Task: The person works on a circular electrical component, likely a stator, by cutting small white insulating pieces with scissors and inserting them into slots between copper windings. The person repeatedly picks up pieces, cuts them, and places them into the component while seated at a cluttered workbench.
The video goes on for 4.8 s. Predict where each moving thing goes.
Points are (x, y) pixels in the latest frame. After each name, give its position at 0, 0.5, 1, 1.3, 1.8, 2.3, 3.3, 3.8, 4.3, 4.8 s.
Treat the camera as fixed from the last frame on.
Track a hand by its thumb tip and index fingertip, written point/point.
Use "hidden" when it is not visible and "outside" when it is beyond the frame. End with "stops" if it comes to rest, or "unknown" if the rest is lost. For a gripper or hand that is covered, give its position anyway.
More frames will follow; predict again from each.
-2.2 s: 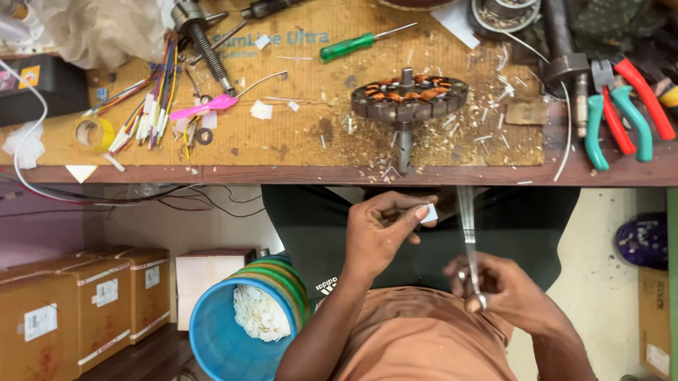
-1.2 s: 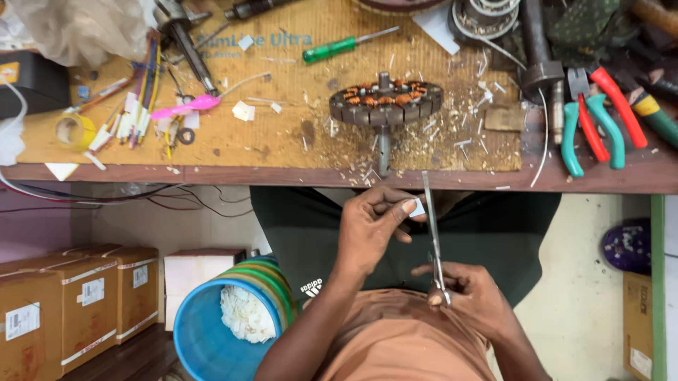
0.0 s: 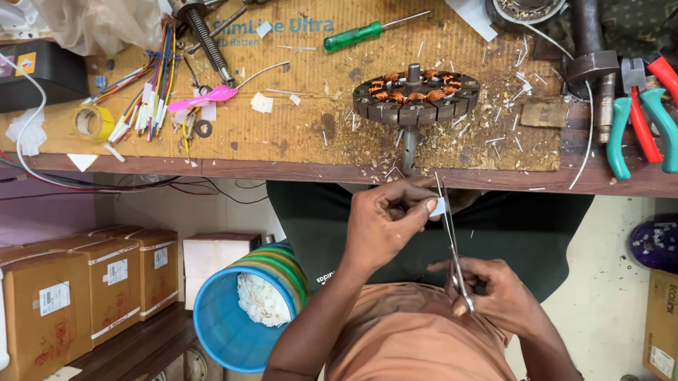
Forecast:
steel scissors: (453, 248) (461, 248) (556, 104) (551, 95) stops
small white insulating paper piece: (436, 207) (433, 202) (419, 195) (417, 194) (427, 206) (420, 206) (433, 205) (429, 214) (415, 211) (429, 206)
left hand: (429, 203)/(433, 195) (425, 197)/(431, 190) (409, 196)/(411, 190) (407, 197)/(408, 195) (420, 206)/(422, 202) (411, 203)/(413, 202) (420, 210)/(425, 202) (420, 219)/(421, 216) (408, 211)/(401, 213) (429, 211)/(424, 203)
right hand: (446, 311)/(434, 271) (452, 296)/(450, 276) (581, 172)/(612, 159) (560, 154)/(554, 128) (435, 212)/(440, 198) (435, 209)/(437, 194) (440, 205)/(447, 199) (435, 227)/(447, 217) (424, 213)/(424, 198) (434, 208)/(437, 194)

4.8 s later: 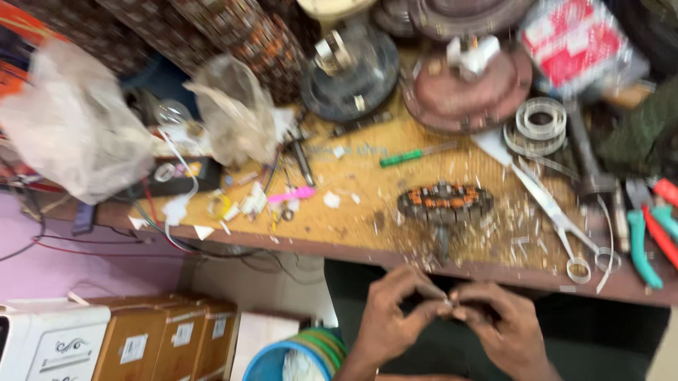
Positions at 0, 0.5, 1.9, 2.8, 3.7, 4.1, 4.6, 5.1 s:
small white insulating paper piece: (448, 303) (474, 328) (457, 220) (457, 206) (451, 209) (449, 219) (454, 219) (454, 214)
copper-wound stator on shaft: (445, 203) (445, 203) (441, 197) (440, 201) (442, 204) (443, 213) (456, 211) (457, 205)
left hand: (442, 305)/(437, 297) (467, 339)/(467, 315) (442, 210)/(434, 180) (438, 214)/(442, 182) (444, 218)/(448, 182) (439, 226)/(451, 194) (444, 227)/(452, 194) (447, 222)/(451, 191)
right hand: (458, 307)/(460, 293) (480, 322)/(481, 324) (473, 221)/(471, 218) (466, 203)/(472, 203) (462, 213)/(465, 203) (468, 223)/(465, 216) (470, 228)/(460, 215) (478, 226)/(457, 211)

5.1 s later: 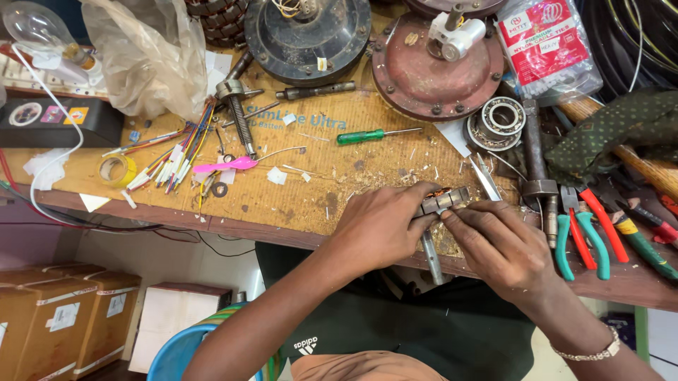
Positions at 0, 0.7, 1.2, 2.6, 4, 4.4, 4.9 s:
copper-wound stator on shaft: (438, 202) (431, 195) (427, 199) (419, 208) (420, 203) (414, 202) (424, 200)
left hand: (430, 220)/(435, 187) (427, 215)/(425, 198) (424, 218)/(431, 190) (415, 231)/(417, 192) (419, 233)/(411, 201) (420, 232)/(405, 201) (413, 237)/(414, 202)
right hand: (462, 227)/(448, 211) (457, 225)/(440, 201) (454, 226)/(437, 208) (427, 229)/(437, 187) (442, 227)/(441, 191) (435, 230)/(435, 199) (507, 203)/(488, 185)

